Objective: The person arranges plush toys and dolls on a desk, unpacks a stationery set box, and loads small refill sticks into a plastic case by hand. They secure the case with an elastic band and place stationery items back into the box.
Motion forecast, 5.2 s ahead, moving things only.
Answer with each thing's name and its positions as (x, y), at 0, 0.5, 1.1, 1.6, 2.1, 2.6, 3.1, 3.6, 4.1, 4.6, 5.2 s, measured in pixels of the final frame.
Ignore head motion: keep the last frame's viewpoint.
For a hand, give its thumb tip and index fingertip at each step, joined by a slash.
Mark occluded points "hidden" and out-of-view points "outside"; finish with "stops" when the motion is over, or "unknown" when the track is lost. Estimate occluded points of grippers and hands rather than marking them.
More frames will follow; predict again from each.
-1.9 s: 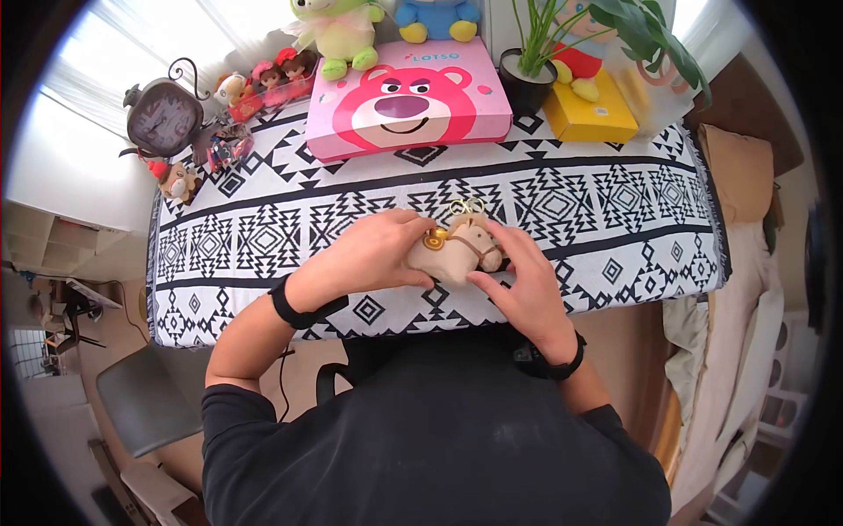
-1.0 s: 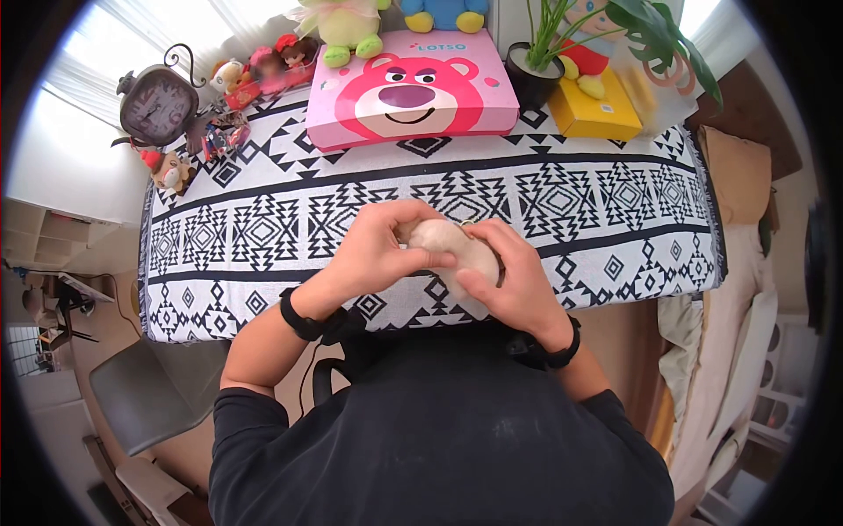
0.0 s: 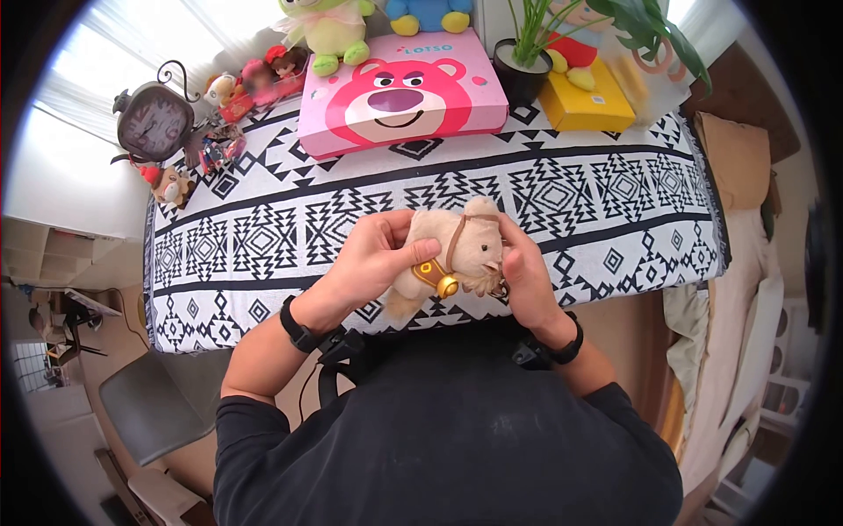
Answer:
beige horse plush with gold bell: (450, 251) (456, 239) (466, 187) (466, 187) (466, 187) (466, 187) (466, 187) (466, 187) (480, 168) (462, 163) (462, 163)
colorful cartoon folding cube: (221, 150) (221, 150) (196, 158) (229, 146) (365, 179) (375, 203) stops
clear plastic tray: (263, 99) (263, 99) (263, 99) (263, 99) (263, 99) (263, 99) (267, 99) (242, 144) (373, 283) (425, 302) (425, 301)
white horse plush with red banner: (225, 92) (225, 92) (225, 92) (225, 92) (225, 92) (225, 92) (218, 95) (174, 171) (260, 260) (342, 268) (342, 269)
doll in pink dress: (259, 82) (259, 82) (259, 82) (259, 82) (259, 82) (259, 82) (259, 82) (221, 130) (333, 260) (417, 276) (413, 273)
doll in red dress: (286, 70) (286, 70) (286, 70) (286, 70) (286, 70) (286, 70) (286, 70) (244, 97) (395, 253) (468, 272) (457, 276)
left hand: (440, 245)/(447, 233) (445, 229)/(455, 228) (244, 145)/(232, 125) (233, 159)/(231, 162) (328, 180)/(323, 156) (290, 147)/(281, 139) (240, 107)/(237, 107) (220, 163)/(210, 164) (306, 323)/(298, 314) (382, 327)/(378, 324) (401, 323)/(394, 315)
right hand: (512, 257)/(466, 222) (471, 264)/(484, 206) (526, 241)/(556, 194) (521, 248)/(553, 197) (490, 249)/(515, 196) (495, 255)/(514, 208) (503, 253)/(524, 209) (478, 261)/(489, 218) (506, 230)/(513, 206) (465, 302)/(461, 243) (441, 282)/(410, 255)

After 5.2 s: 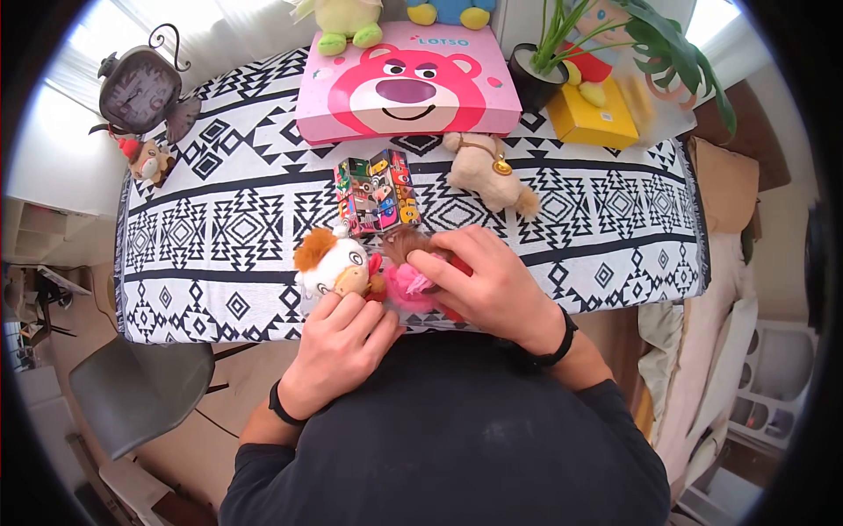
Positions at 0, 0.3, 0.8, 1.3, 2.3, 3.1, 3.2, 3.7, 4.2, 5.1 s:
clear plastic tray: (421, 305) (420, 305) (422, 299) (425, 298) (406, 293) (420, 308) (395, 290) (182, 119) (162, 113) (162, 113)
white horse plush with red banner: (337, 268) (335, 267) (336, 267) (335, 267) (284, 198) stops
doll in pink dress: (412, 276) (415, 272) (461, 159) (394, 175) stops
doll in red dress: (457, 281) (458, 292) (490, 223) (478, 218) stops
tan horse plush with red keyring: (148, 162) (148, 162) (148, 162) (148, 162) (148, 162) (148, 162) (148, 162) (148, 162) (136, 159) (84, 151)
left hand: (395, 328)/(389, 319) (392, 327)/(388, 318) (392, 327)/(388, 321) (392, 333)/(385, 318) (287, 194)/(261, 184) (352, 335)/(361, 254) (321, 326)/(311, 230) (176, 131)/(192, 141) (176, 117)/(166, 123) (86, 138)/(82, 148)
right hand: (439, 287)/(413, 258) (442, 282)/(431, 244) (466, 170)/(483, 121) (479, 227)/(496, 179) (459, 336)/(477, 263) (496, 375)/(526, 277) (510, 367)/(547, 268) (490, 353)/(514, 271) (485, 344)/(509, 269) (477, 321)/(502, 260)

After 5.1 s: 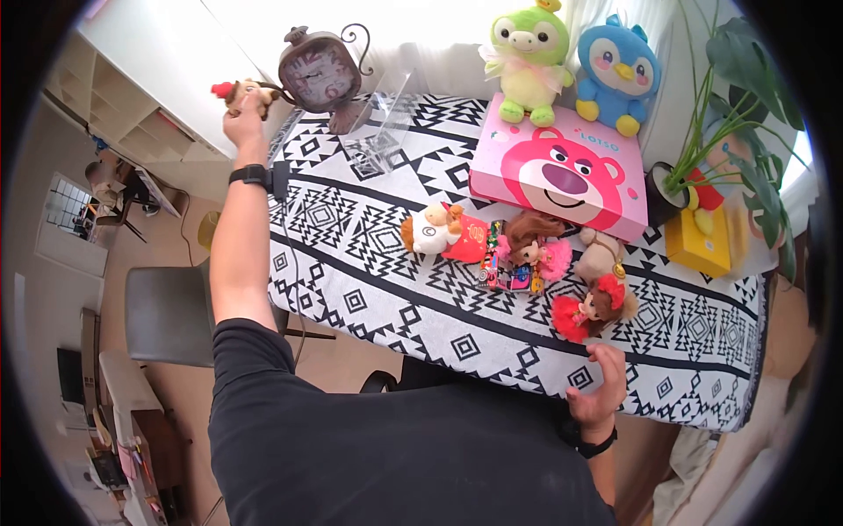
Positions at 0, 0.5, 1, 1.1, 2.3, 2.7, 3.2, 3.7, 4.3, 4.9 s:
tan horse plush with red keyring: (248, 99) (378, 178) (484, 288) (484, 291) (471, 296) stops
green winged plush: (529, 66) (529, 66) (529, 66) (529, 66) (539, 68) (508, 66) (446, 102) stops
blue penguin plush: (616, 78) (616, 78) (616, 78) (616, 78) (616, 78) (616, 78) (616, 78) (619, 77) (567, 63) (363, 189)
left hand: (255, 89)/(246, 95) (367, 192)/(373, 147) (467, 308)/(501, 267) (470, 313)/(505, 269) (575, 44)/(558, 30) (513, 44)/(475, 11) (431, 122)/(411, 92) (605, 80)/(608, 28) (558, 93)/(529, 32) (311, 180)/(329, 196)

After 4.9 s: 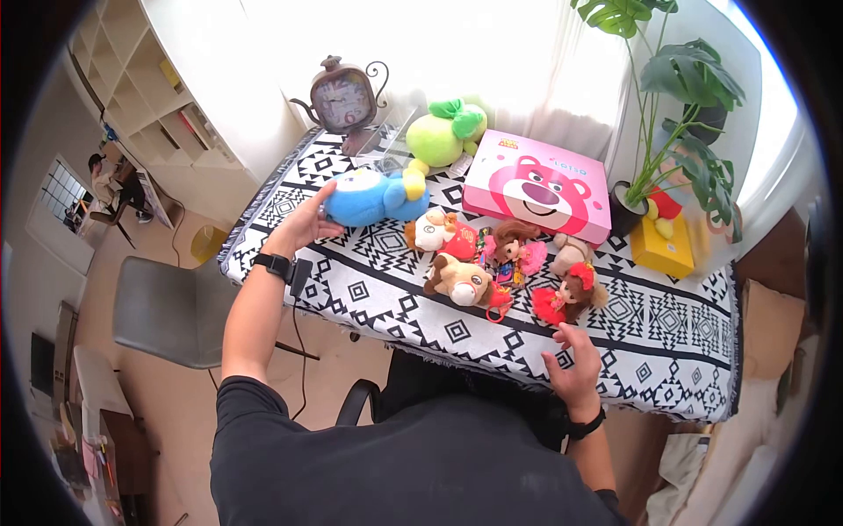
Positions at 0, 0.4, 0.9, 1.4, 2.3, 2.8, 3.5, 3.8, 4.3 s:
blue mouse plush with red shorts: (670, 192) (670, 192) (670, 192) (674, 196) (662, 317) stops
translucent gift bag with pink handles: (714, 239) (714, 239) (714, 239) (714, 239) (714, 239) (733, 275) (614, 392) (548, 350) (567, 348)
slim yellow carton: hidden hidden hidden hidden hidden hidden (601, 380) (544, 330) (555, 326)
yellow patterned window box: hidden hidden hidden hidden hidden hidden (599, 396) (545, 343) (554, 337)
left hand: (332, 183)/(341, 204) (335, 190)/(336, 190) (349, 227)/(327, 202) (370, 250)/(353, 214) (404, 246)/(396, 206) (387, 259)/(377, 218) (516, 380)/(547, 289) (509, 371)/(516, 293) (515, 366)/(530, 303)
right hand: (540, 352)/(562, 323) (577, 362)/(600, 336) (675, 229)/(699, 216) (677, 190)/(682, 184) (717, 255)/(739, 247) (749, 264)/(752, 271) (654, 438)/(666, 417) (615, 365)/(617, 343) (617, 344)/(621, 321)

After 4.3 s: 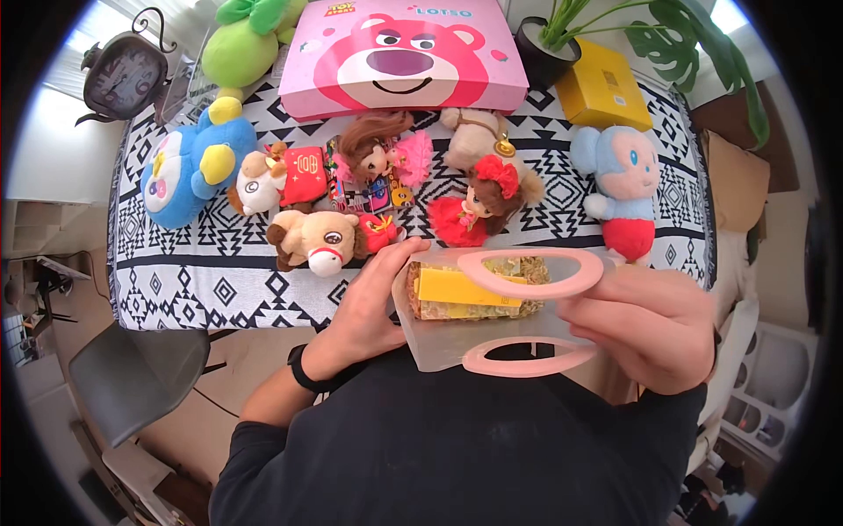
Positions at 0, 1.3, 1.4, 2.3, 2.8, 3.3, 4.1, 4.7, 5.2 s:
translucent gift bag with pink handles: (498, 302) (468, 279) (464, 278) (464, 268) stops
slim yellow carton: (469, 288) (548, 397) (487, 376) (373, 333) (377, 336) (338, 359) (284, 356) (271, 337) (216, 253)
yellow patterned window box: (472, 308) (437, 266) stops
left hand: (435, 321)/(425, 241) (405, 312)/(365, 234) (405, 326)/(350, 252) (359, 346)/(346, 315) (368, 356)/(350, 322) (333, 364)/(317, 341) (293, 373)/(258, 342) (245, 331)/(240, 318) (193, 255)/(194, 260)
right hand: (576, 339)/(581, 307) (577, 412)/(551, 351) (518, 382)/(499, 345) (414, 344)/(407, 317) (424, 340)/(436, 321) (378, 360)/(367, 347) (331, 336)/(318, 342) (328, 341)/(328, 350) (331, 335)/(332, 347)

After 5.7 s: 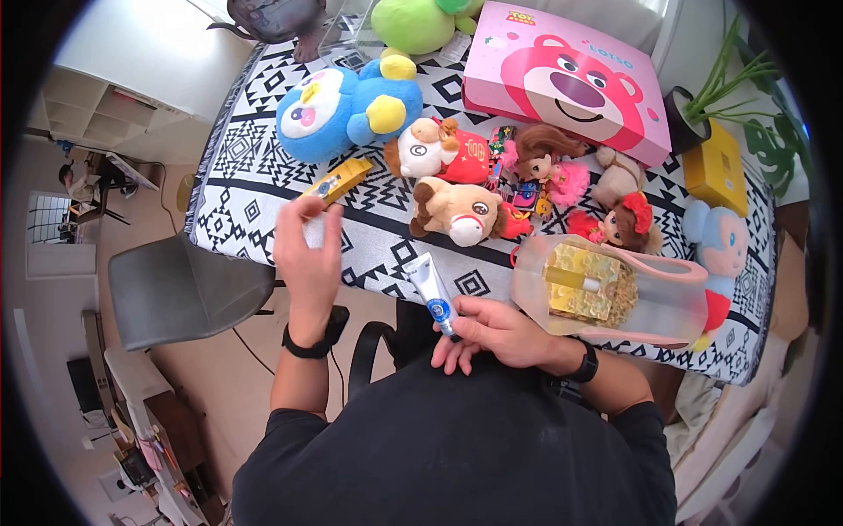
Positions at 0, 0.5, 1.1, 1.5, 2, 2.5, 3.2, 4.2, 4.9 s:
translucent gift bag with pink handles: (605, 292) (605, 292) (605, 292) (631, 302) (622, 299) (645, 324) (783, 349) (768, 282) (768, 282)
silver tube with blue label: (432, 295) (378, 230) (403, 215) hidden hidden hidden hidden (410, 222) (410, 222)
yellow patterned window box: (581, 283) (581, 283) (581, 283) (597, 285) (605, 296) (617, 312) (484, 253) (536, 279) (542, 289)
left hand: (336, 206)/(319, 204) (403, 244)/(398, 245) (399, 218)/(387, 194) (590, 322)/(624, 302) (591, 317)/(612, 301) (680, 338)/(692, 308) (502, 257)/(477, 210) (552, 278)/(539, 241) (546, 317)/(579, 260)
right hand: (452, 320)/(437, 330) (456, 348)/(429, 326) (646, 411)/(643, 359) (593, 343)/(641, 268) (590, 324)/(643, 264) (608, 335)/(644, 302) (745, 371)/(762, 376) (609, 335)/(628, 305) (591, 303)/(595, 302)

